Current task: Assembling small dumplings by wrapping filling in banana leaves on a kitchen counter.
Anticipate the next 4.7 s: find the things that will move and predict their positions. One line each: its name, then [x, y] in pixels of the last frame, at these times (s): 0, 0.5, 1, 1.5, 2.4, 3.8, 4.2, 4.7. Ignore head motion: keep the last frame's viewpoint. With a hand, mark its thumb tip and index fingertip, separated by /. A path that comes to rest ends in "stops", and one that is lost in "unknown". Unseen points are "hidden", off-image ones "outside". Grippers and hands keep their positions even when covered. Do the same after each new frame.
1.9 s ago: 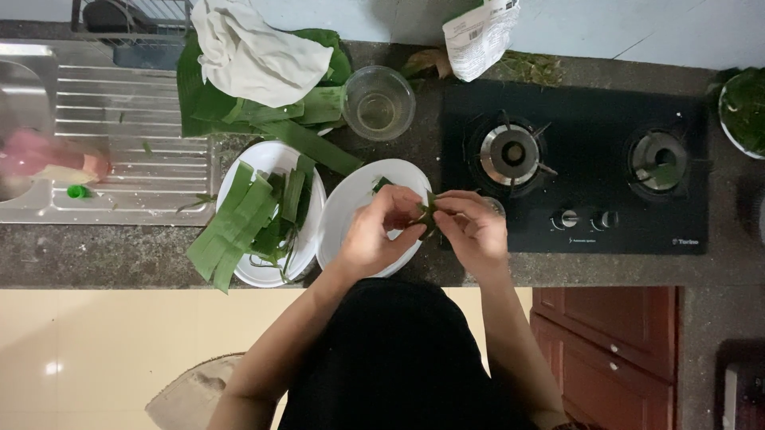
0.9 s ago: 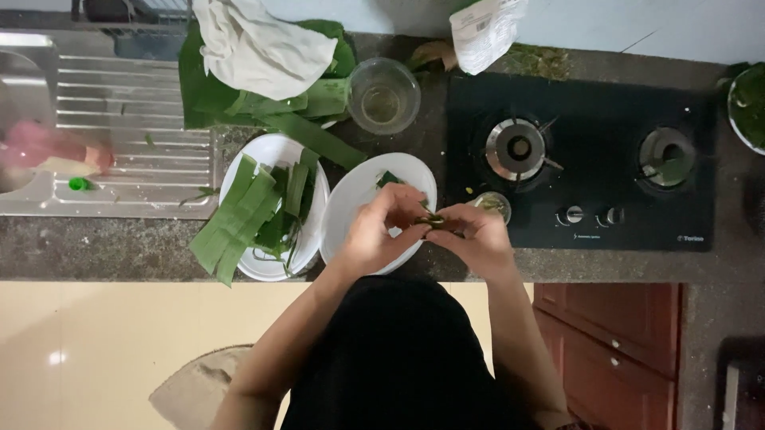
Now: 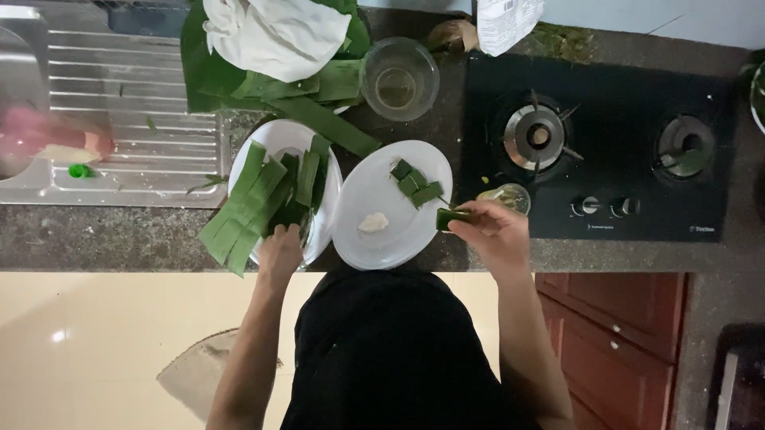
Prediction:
folded banana leaf dumpling: [451, 219] [452, 218] [445, 223] [452, 237] [485, 244] [509, 230] [516, 237] [524, 233]
thin banana leaf tie strip: hidden hidden hidden [414, 248] [461, 255] [519, 197] [525, 214] [540, 225]
left hand: [300, 247]/[295, 238] [295, 230]/[291, 220] [341, 242]/[350, 242] [386, 230]/[428, 244] [492, 265]/[509, 260] [517, 283]/[524, 276] [504, 265]/[513, 262] [513, 251]/[517, 245]
right hand: [448, 219]/[457, 206] [450, 218]/[461, 203] [443, 228]/[452, 214] [452, 244]/[461, 225] [444, 241]/[460, 235] [519, 194]/[533, 207] [529, 214]/[548, 225] [537, 220]/[565, 222]

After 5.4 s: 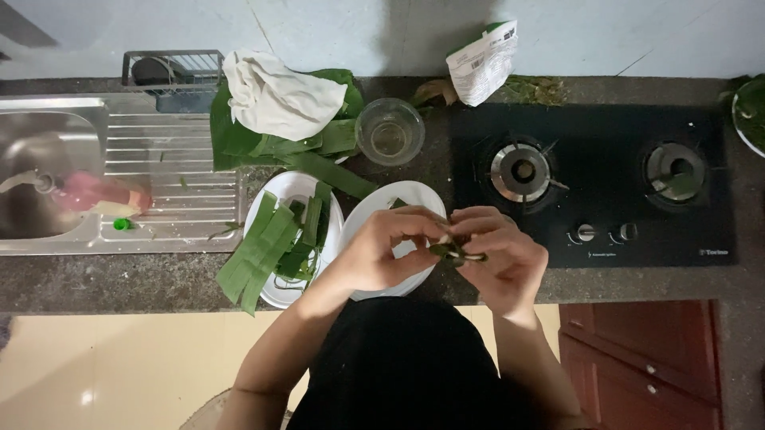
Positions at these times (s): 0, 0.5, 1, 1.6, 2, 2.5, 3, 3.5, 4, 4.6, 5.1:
folded banana leaf dumpling: [446, 248] [447, 251] [452, 248] [451, 239] [450, 234] [446, 234] [445, 233] [442, 237] [436, 237] stops
thin banana leaf tie strip: [464, 253] [433, 220] [486, 225] [494, 257] [459, 244] [458, 233] [447, 238] [440, 245] [423, 278] [445, 228] [436, 205]
left hand: [443, 254]/[447, 247] [446, 237]/[436, 249] [442, 228]/[453, 228] [437, 222]/[448, 220] [434, 222]/[445, 219] [432, 221]/[438, 216] [432, 225]/[439, 223] [431, 224]/[439, 224] [428, 225]/[434, 225] [427, 216]/[435, 212] [430, 219]/[436, 216]
right hand: [458, 254]/[467, 251] [445, 248]/[453, 246] [451, 248]/[452, 239] [473, 248]/[457, 231] [476, 251]/[469, 231] [442, 247]/[452, 247] [447, 254]/[448, 257] [440, 251]/[428, 260] [432, 262]/[423, 260] [447, 230]/[447, 241] [444, 227]/[450, 238]

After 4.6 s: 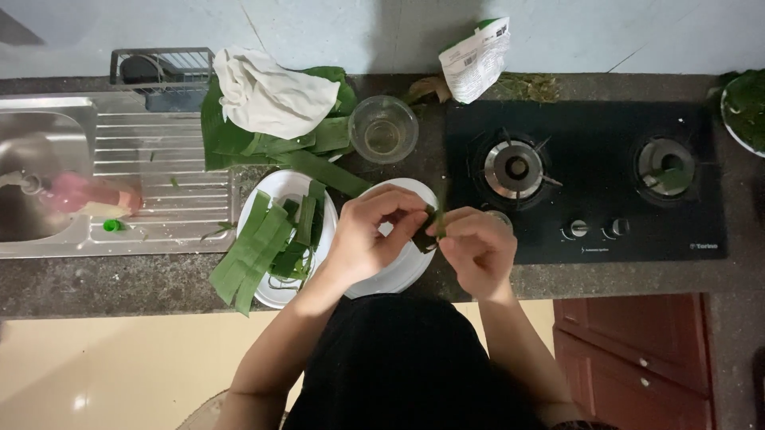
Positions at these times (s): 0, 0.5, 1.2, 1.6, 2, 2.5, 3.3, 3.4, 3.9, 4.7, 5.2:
folded banana leaf dumpling: [427, 233] [428, 237] [429, 243] [430, 244] [425, 244] [423, 242] [429, 237] [429, 239] [433, 248] [428, 246] [425, 241]
thin banana leaf tie strip: [439, 225] [430, 201] [412, 215] [433, 228] [414, 208] [416, 202] [434, 210] [432, 214] [429, 228] [425, 230] [419, 232]
left hand: [421, 212]/[429, 208] [424, 216]/[430, 212] [425, 225]/[429, 228] [424, 229]/[431, 226] [422, 221]/[419, 230] [419, 224]/[415, 219] [422, 223]/[432, 218] [423, 228]/[430, 219] [414, 241]/[424, 234] [422, 255]/[419, 235] [418, 244]/[416, 227]
right hand: [441, 226]/[441, 237] [438, 223]/[444, 234] [426, 229]/[438, 204] [427, 230]/[439, 228] [425, 231]/[438, 232] [425, 229]/[435, 232] [430, 214]/[437, 221] [431, 217]/[439, 221] [430, 222]/[439, 228] [425, 224]/[434, 230] [426, 227]/[437, 234]

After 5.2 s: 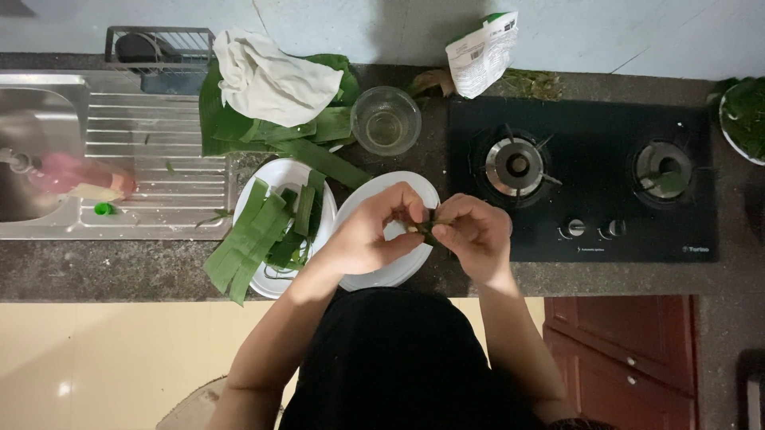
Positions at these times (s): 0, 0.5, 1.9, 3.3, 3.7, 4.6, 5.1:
thin banana leaf tie strip: [424, 225] [414, 224] [413, 197] [402, 206] [439, 205] [429, 198] [430, 193]
left hand: [422, 237]/[422, 219] [421, 233]/[419, 217] [410, 203]/[411, 216] [406, 216]/[406, 221] [419, 218]/[423, 209] [434, 223]/[432, 218] [433, 225]/[433, 223]
right hand: [432, 219]/[442, 227] [427, 214]/[437, 224] [434, 214]/[447, 225] [449, 228]/[456, 223] [438, 220]/[451, 229] [440, 207]/[437, 192] [439, 208]/[430, 205]

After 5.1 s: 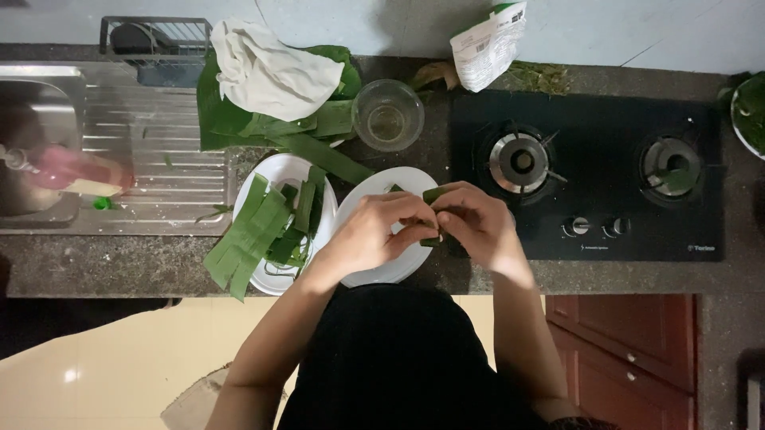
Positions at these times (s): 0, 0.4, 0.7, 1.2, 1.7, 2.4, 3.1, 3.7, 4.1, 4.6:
folded banana leaf dumpling: [430, 234] [422, 229] [419, 229] [416, 234] [416, 232] [419, 227] [422, 237] [434, 273] [448, 294] [440, 286]
thin banana leaf tie strip: [434, 195] [434, 200] [432, 202] hidden hidden hidden [427, 219] [440, 247] [450, 258] [453, 261]
left hand: [437, 228]/[437, 226] [432, 213]/[432, 206] [427, 211]/[430, 205] [424, 207]/[425, 209] [424, 204]/[423, 204] [421, 203]/[428, 202] [420, 212]/[428, 210] [433, 251]/[438, 244] [444, 290]/[448, 274] [438, 262]/[445, 257]
right hand: [443, 210]/[434, 206] [436, 214]/[437, 215] [431, 217]/[430, 211] [421, 216]/[429, 214] [422, 211]/[426, 215] [434, 208]/[432, 209] [436, 217]/[438, 217] [447, 245]/[451, 248] [451, 264]/[454, 268] [448, 265]/[452, 256]

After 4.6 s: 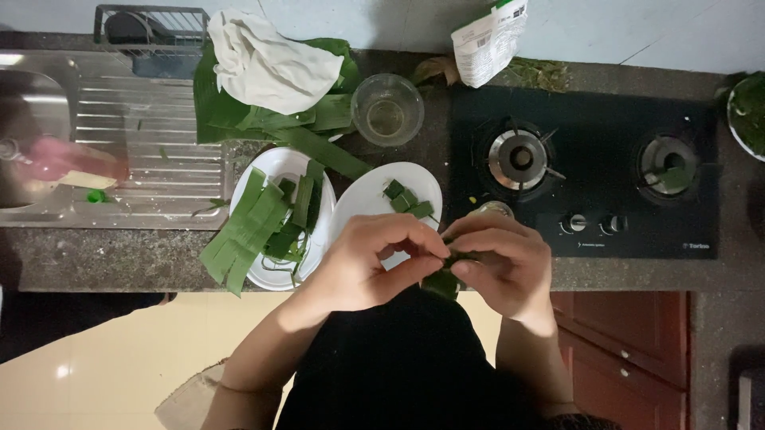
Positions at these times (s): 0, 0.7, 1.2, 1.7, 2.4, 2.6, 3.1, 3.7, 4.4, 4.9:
folded banana leaf dumpling: [441, 281] [439, 275] [441, 277] [447, 275] [440, 270] [439, 267] [433, 261] [432, 256] [439, 238] [446, 228]
thin banana leaf tie strip: [454, 256] [446, 249] [447, 250] [447, 251] [445, 241] [445, 234] [441, 230] [440, 219] [446, 207] [449, 202]
left hand: [440, 256]/[447, 251] [434, 246]/[450, 238] [431, 251]/[436, 262] [440, 266]/[438, 264] [449, 250]/[447, 230] [446, 243]/[442, 229] [431, 226]/[435, 222] [433, 228]/[432, 217] [424, 220]/[410, 217] [443, 231]/[425, 221]
right hand: [449, 260]/[453, 251] [448, 253]/[457, 249] [447, 257]/[457, 256] [450, 251]/[457, 253] [445, 244]/[457, 244] [442, 243]/[453, 241] [443, 243]/[449, 237] [432, 239]/[440, 230] [448, 218]/[451, 223] [451, 210]/[453, 217]

